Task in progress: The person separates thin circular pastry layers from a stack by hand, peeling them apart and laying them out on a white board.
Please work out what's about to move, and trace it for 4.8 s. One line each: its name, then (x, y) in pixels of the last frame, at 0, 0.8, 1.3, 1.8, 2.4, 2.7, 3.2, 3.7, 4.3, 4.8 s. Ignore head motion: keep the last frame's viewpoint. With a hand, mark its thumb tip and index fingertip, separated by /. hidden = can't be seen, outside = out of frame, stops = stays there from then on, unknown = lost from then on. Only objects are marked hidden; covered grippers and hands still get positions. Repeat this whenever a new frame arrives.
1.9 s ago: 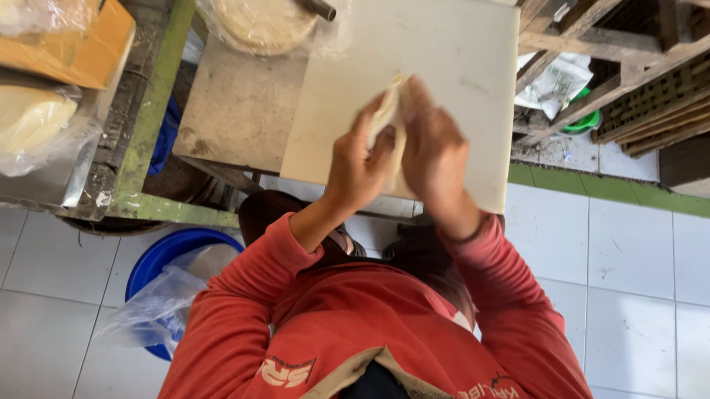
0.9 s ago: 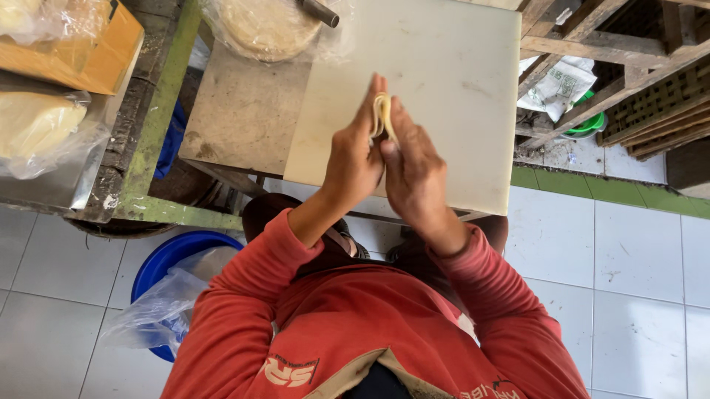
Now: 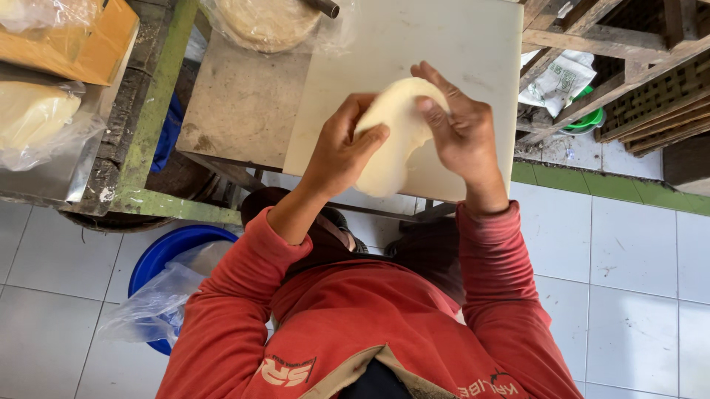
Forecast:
stack of round pastry sheets: (396, 131) (387, 104) (392, 129) (398, 109) (400, 103) (412, 104) (396, 130) (403, 112) (390, 131) (397, 117)
left hand: (382, 125)/(382, 96) (389, 125)/(380, 73) (376, 118)/(375, 78) (390, 123)/(385, 80) (392, 130)/(382, 82) (392, 133)/(389, 88) (389, 118)/(381, 83) (387, 139)/(390, 83) (368, 123)/(373, 97) (392, 136)/(386, 93)
right hand: (417, 109)/(422, 75) (418, 98)/(424, 67) (429, 98)/(435, 60) (412, 109)/(420, 81) (415, 103)/(426, 69) (422, 84)/(428, 54) (413, 111)/(416, 80) (418, 90)/(427, 62) (423, 100)/(420, 85) (426, 94)/(435, 66)

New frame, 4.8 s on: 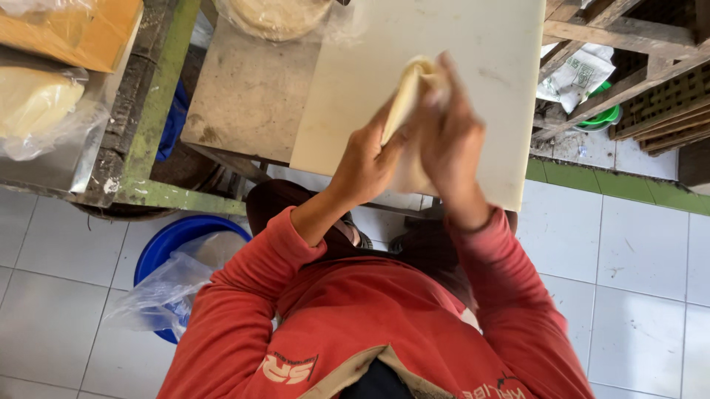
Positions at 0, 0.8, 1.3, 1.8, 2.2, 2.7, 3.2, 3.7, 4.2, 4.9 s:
stack of round pastry sheets: (410, 109) (412, 118) (425, 106) (401, 94) (408, 121) (389, 122) (386, 118) (382, 136) (392, 130) (387, 125)
left hand: (405, 129)/(400, 83) (382, 126)/(387, 96) (402, 130)/(401, 90) (393, 132)/(394, 84) (383, 120)/(383, 94) (328, 92)/(358, 90) (337, 134)/(345, 109) (344, 140)/(328, 113) (356, 123)/(338, 94) (420, 92)/(419, 94)
right hand: (444, 86)/(456, 54) (453, 100)/(445, 97) (437, 111)/(446, 80) (411, 93)/(425, 63) (419, 74)/(420, 56) (370, 139)/(382, 121) (354, 155)/(359, 148) (423, 127)/(434, 115) (436, 114)/(440, 111) (426, 108)/(429, 104)

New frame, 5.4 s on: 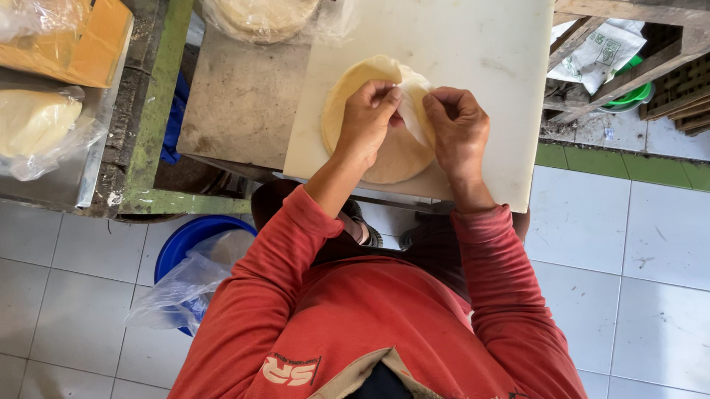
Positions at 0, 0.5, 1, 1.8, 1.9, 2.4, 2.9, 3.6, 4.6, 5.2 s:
stack of round pastry sheets: (380, 122) (377, 122) (379, 124) (375, 125) (376, 126) (374, 132) (372, 139) (373, 128) (338, 116) (338, 116)
thin round pastry sheet: (397, 106) (385, 116) (388, 123) (253, 115) (212, 115) (390, 169) (466, 143) (473, 136) (455, 157) (477, 148)
left hand: (398, 91)/(399, 90) (403, 81)/(391, 89) (387, 82)/(387, 94) (189, 73)/(204, 72) (150, 66)/(165, 59) (376, 120)/(384, 129) (419, 83)/(414, 71) (363, 107)/(326, 79) (427, 122)/(416, 109) (440, 133)/(431, 124)
right hand: (429, 98)/(433, 97) (421, 99)/(427, 97) (425, 100)/(427, 93) (426, 101)/(424, 95) (425, 102)/(425, 96) (474, 163)/(418, 116) (497, 138)/(501, 132) (433, 180)/(459, 152) (467, 109)/(471, 95) (517, 132)/(521, 126)

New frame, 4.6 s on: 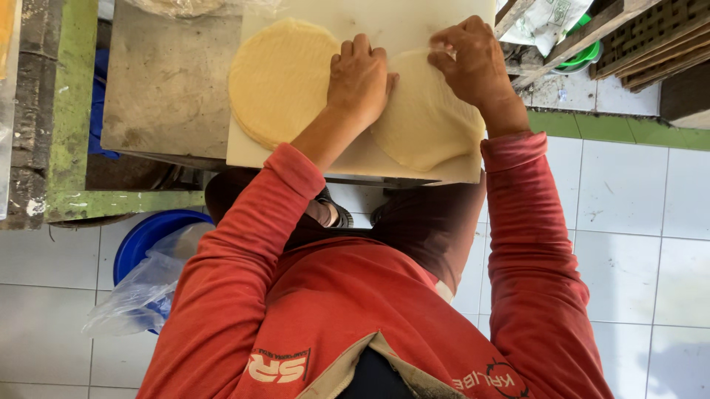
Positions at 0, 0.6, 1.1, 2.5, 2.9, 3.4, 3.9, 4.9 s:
stack of round pastry sheets: (288, 85) (288, 85) (288, 85) (283, 81) (278, 71) (271, 71) stops
thin round pastry sheet: (426, 113) (443, 103) (412, 98) (410, 83) stops
left hand: (393, 75)/(379, 61) (404, 87)/(393, 78) (383, 46)/(383, 41) (229, 81)/(216, 64) (241, 62)/(213, 41) (252, 111)/(246, 83) (258, 112)/(235, 83) (267, 111)/(252, 99)
right hand: (435, 56)/(439, 39) (489, 79)/(493, 71) (450, 48)/(450, 34) (284, 159)/(279, 126) (275, 134)/(266, 112) (269, 133)/(270, 117) (271, 123)/(274, 112) (262, 110)/(274, 103)

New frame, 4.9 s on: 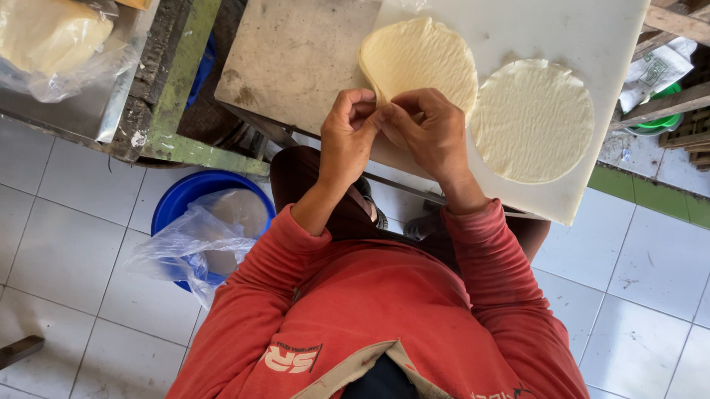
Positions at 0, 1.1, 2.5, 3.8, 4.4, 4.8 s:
stack of round pastry sheets: (419, 75) (423, 75) (405, 123) (411, 126) stops
left hand: (385, 110)/(374, 97) (377, 98)/(368, 83) (373, 133)/(380, 109) (375, 137)/(380, 113) (393, 124)/(377, 106) (387, 108)/(377, 104)
right hand: (389, 109)/(398, 106) (389, 91)/(392, 89) (393, 123)/(386, 120) (407, 112)/(392, 114) (396, 120)/(389, 120) (391, 121)/(383, 123)

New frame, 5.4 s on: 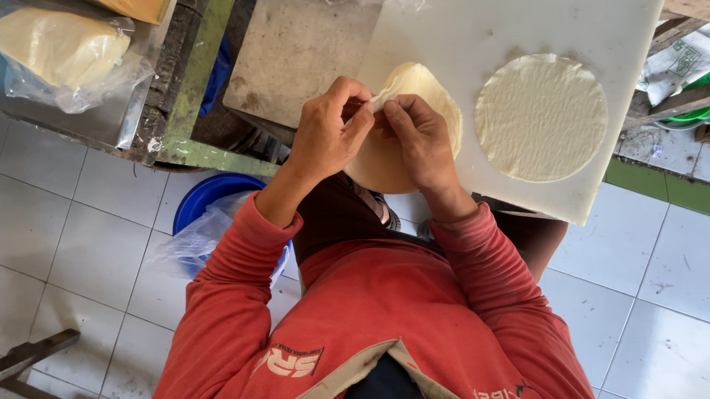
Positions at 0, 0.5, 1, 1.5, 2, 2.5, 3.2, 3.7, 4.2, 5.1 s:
stack of round pastry sheets: (406, 124) (399, 127) (401, 130) (396, 133) (387, 91) (349, 118) (394, 68) (388, 103) (373, 103) (374, 98)
thin round pastry sheet: hidden hidden hidden hidden (395, 97) (354, 124) (388, 78) (388, 101) (385, 103) (454, 79)
left hand: (374, 105)/(366, 97) (368, 87)/(365, 89) (364, 88)/(359, 90) (383, 93)/(376, 88) (346, 65)/(358, 77) (305, 135)/(320, 125) (352, 84)/(361, 69) (345, 111)/(359, 96) (341, 105)/(347, 93) (347, 82)/(347, 82)
right hand: (393, 107)/(382, 111) (381, 114)/(377, 116) (387, 110)/(388, 120) (373, 112)/(375, 112) (409, 93)/(416, 100) (363, 138)/(360, 120) (393, 95)/(384, 91) (338, 101)/(359, 97) (401, 78)/(419, 79) (504, 47)/(499, 58)

